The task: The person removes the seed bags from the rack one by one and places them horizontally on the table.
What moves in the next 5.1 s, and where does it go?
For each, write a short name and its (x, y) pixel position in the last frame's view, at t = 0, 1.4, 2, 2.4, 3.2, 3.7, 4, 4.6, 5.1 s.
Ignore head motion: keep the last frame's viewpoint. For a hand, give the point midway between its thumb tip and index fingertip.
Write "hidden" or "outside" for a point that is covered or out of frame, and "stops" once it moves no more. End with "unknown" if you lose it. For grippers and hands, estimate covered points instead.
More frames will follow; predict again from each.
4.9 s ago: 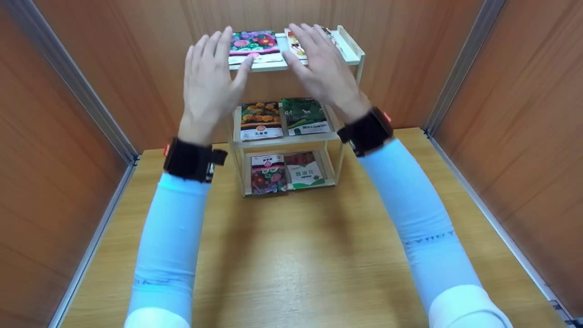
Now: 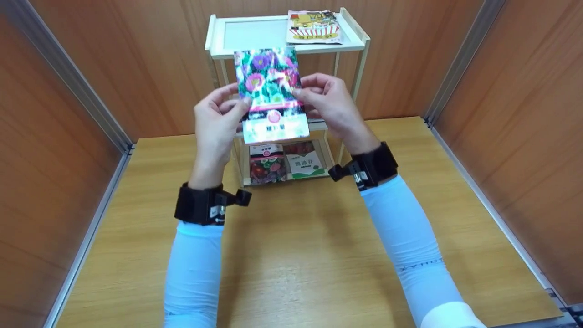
pink and purple flower seed bag: (271, 95) (273, 154) (267, 160) (258, 167) (226, 189) (212, 201) (207, 207) (204, 213) (200, 217)
left hand: (240, 92) (249, 154) (243, 159) (232, 167) (201, 186) (187, 199) (184, 206) (182, 212) (178, 216)
right hand: (290, 88) (290, 147) (284, 155) (274, 163) (242, 188) (227, 201) (221, 208) (219, 212) (213, 216)

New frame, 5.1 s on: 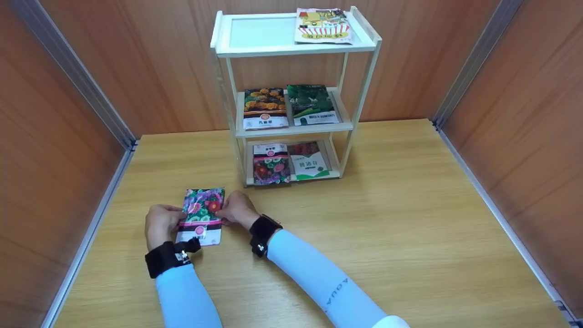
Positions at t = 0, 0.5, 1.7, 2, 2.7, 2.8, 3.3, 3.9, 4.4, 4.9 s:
pink and purple flower seed bag: (202, 217) (205, 215) (206, 216) (205, 215) (205, 217) (205, 217) (200, 223) (211, 237) stops
left hand: (180, 215) (183, 216) (182, 217) (182, 218) (180, 216) (181, 216) (178, 213) (204, 171) (236, 166) (268, 153)
right hand: (215, 216) (218, 216) (219, 215) (219, 216) (219, 216) (218, 217) (218, 215) (254, 191) (301, 162) (330, 145)

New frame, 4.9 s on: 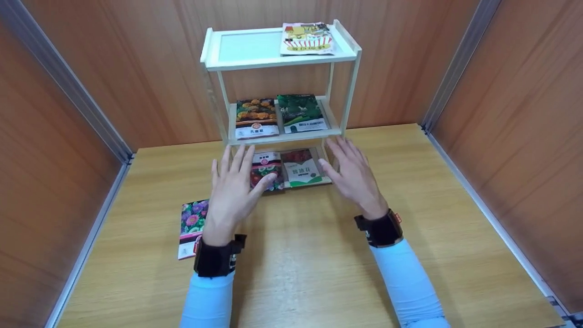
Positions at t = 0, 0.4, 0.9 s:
left hand: (259, 160) (271, 138) (277, 80)
right hand: (319, 151) (324, 130) (326, 73)

